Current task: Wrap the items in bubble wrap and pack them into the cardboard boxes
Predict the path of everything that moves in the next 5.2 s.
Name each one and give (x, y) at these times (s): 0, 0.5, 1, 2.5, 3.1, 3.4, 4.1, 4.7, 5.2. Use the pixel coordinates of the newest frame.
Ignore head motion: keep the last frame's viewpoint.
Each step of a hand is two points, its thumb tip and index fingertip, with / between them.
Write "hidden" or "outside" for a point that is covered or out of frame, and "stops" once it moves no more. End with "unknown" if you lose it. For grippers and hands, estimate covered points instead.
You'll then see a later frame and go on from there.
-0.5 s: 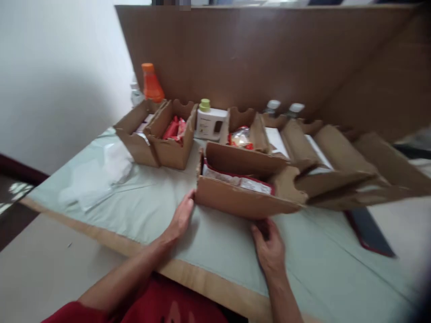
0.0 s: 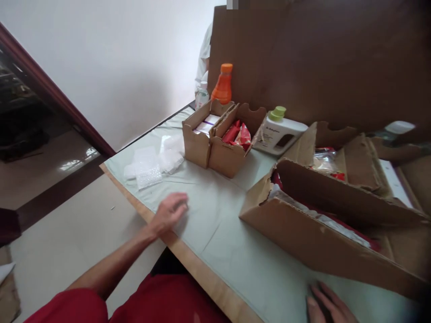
bubble wrap strip: (141, 169) (141, 171) (199, 221) (248, 280) (261, 316) (259, 307) (260, 291) (262, 297) (265, 287)
left hand: (183, 207)/(188, 201) (146, 182)/(149, 180) (215, 259)/(225, 251) (215, 245)/(218, 244) (235, 304)/(279, 311) outside (233, 295)/(245, 283) (239, 314)/(250, 319) (247, 283)/(254, 279)

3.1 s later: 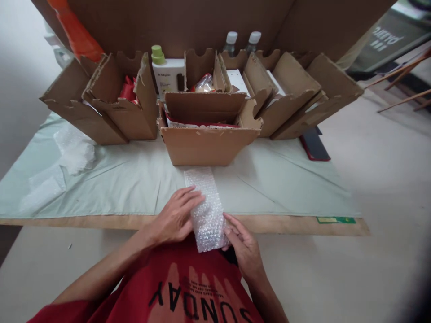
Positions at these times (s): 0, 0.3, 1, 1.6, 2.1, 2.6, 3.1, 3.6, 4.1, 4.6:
bubble wrap strip: (205, 209) (202, 206) (204, 198) (204, 199) (205, 193) (207, 193) (206, 185) (202, 202) (222, 81) (192, 118)
left hand: (187, 216)/(207, 197) (189, 236)/(199, 220) (188, 213)/(192, 200) (193, 219)/(201, 216) (194, 199)/(197, 193) (194, 206)/(197, 201) (194, 191)/(193, 185) (201, 199)/(199, 196) (186, 191)/(190, 185) (189, 197)/(195, 190)
right hand: (225, 225)/(221, 215) (220, 225)/(215, 222) (215, 214)/(212, 210) (216, 219)/(216, 205) (216, 207)/(215, 196) (214, 207)/(208, 203) (215, 195)/(211, 189) (211, 208)/(207, 198) (238, 97)/(237, 99) (215, 115)/(211, 123)

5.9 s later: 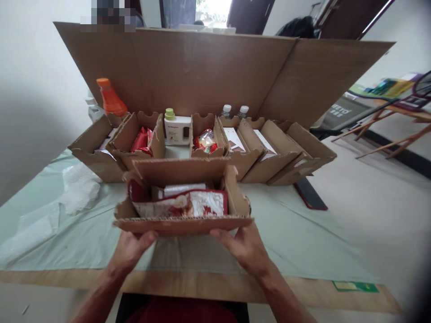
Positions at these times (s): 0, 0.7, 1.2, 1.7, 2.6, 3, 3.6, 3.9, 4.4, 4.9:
cardboard box with maroon and white pouch: (183, 202) (213, 157) (161, 192) (149, 182) (174, 161) (176, 146) (169, 140) stops
cardboard box with red snack bags: (139, 140) (139, 140) (139, 140) (139, 140) (139, 140) (139, 140) (138, 145) (134, 157) (184, 228) (200, 182)
bubble wrap strip: (183, 189) (205, 141) (164, 181) (150, 175) (167, 159) (170, 143) (168, 140) stops
left hand: (159, 224)/(158, 214) (165, 201)/(163, 179) (150, 219)/(141, 205) (155, 219)/(124, 202) (191, 205)/(170, 183) (189, 180)/(173, 163) (134, 238)/(126, 221) (122, 246)/(113, 228) (138, 248)/(122, 226) (166, 203)/(162, 187)
right hand: (212, 222)/(218, 190) (239, 195)/(237, 178) (191, 198)/(192, 176) (179, 168)/(189, 150) (194, 181)/(190, 177) (194, 181)/(194, 177) (147, 161)/(143, 147) (145, 174)/(138, 176) (243, 235)/(242, 210) (217, 207)/(219, 200)

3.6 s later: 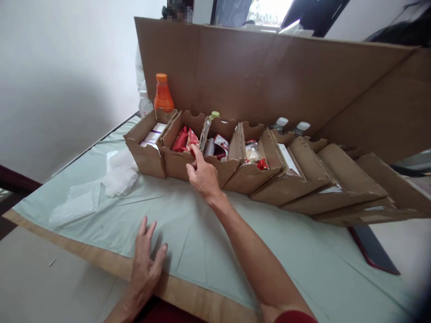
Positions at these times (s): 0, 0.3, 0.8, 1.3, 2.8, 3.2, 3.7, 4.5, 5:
cardboard box with red snack bags: (183, 146) (178, 160) (221, 251) (248, 204) (243, 198) stops
bubble wrap strip: (73, 209) (73, 209) (73, 209) (73, 209) hidden (207, 282) (221, 267) (219, 259) (228, 261)
left hand: (164, 241)/(158, 221) (152, 246)/(146, 225) (170, 255)/(155, 225) (202, 214)/(198, 195) unknown
right hand: (190, 165)/(188, 150) (188, 180)/(180, 179) (303, 288)/(303, 254) (259, 235)/(259, 226) (248, 248)/(246, 238) (195, 269)/(200, 240) (274, 290)/(264, 284) (220, 261)/(222, 239) (284, 278)/(286, 261)

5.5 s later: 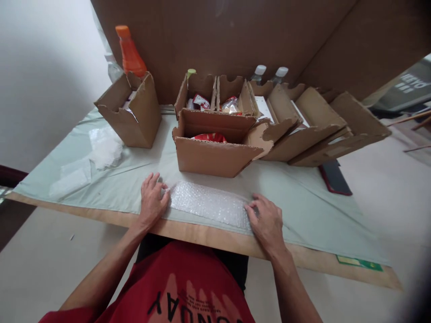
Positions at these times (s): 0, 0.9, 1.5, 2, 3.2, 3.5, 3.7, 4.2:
bubble wrap strip: (207, 205) (165, 202) (166, 184) (166, 184) (165, 183) (165, 186) (167, 185) (166, 193)
left hand: (164, 190)/(165, 189) (155, 189)/(164, 182) (152, 210)/(153, 199) (152, 212)/(155, 198) (156, 206)/(158, 199) (156, 214)/(160, 205) (156, 202)/(158, 195) (158, 207)/(158, 197)
right hand: (248, 204)/(247, 206) (187, 247)/(171, 230) (182, 208)/(183, 197) (177, 221)/(170, 210) (175, 211)/(169, 205) (174, 207)/(168, 205) (174, 203)/(171, 196) (175, 205)/(171, 198)

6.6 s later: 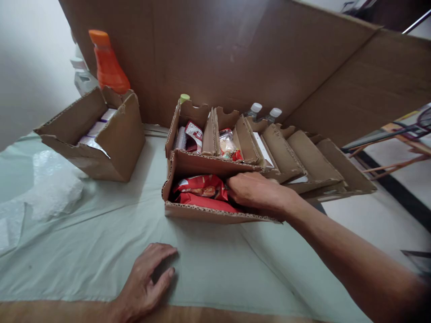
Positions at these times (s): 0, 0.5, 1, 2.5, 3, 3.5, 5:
cardboard box with red snack bags: (215, 191) (215, 191) (179, 260) (163, 214) (140, 195) (143, 147) (118, 143)
cardboard box with white and purple packs: (98, 136) (98, 136) (98, 136) (98, 136) (98, 136) (98, 136) (76, 173)
bubble wrap strip: hidden (236, 193) (217, 228) (181, 224) (160, 211) (153, 157) hidden
left hand: (171, 268)/(180, 253) (165, 233)/(146, 195) (141, 281)/(124, 272) unknown
right hand: (226, 186)/(230, 191) (275, 237)/(277, 212) (221, 275)/(220, 237) (179, 253)/(181, 241) (171, 231)/(167, 220) (172, 222)/(165, 208) (81, 211)/(87, 213)

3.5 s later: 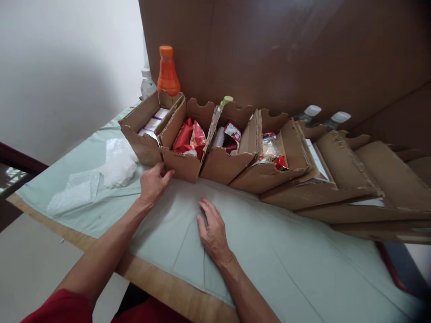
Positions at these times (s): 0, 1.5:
cardboard box with red snack bags: (189, 142) (173, 136)
cardboard box with white and purple packs: (150, 126) (138, 157)
left hand: (172, 171)/(167, 173) (127, 242)/(112, 223)
right hand: (201, 215)/(196, 201) (140, 184)/(142, 188)

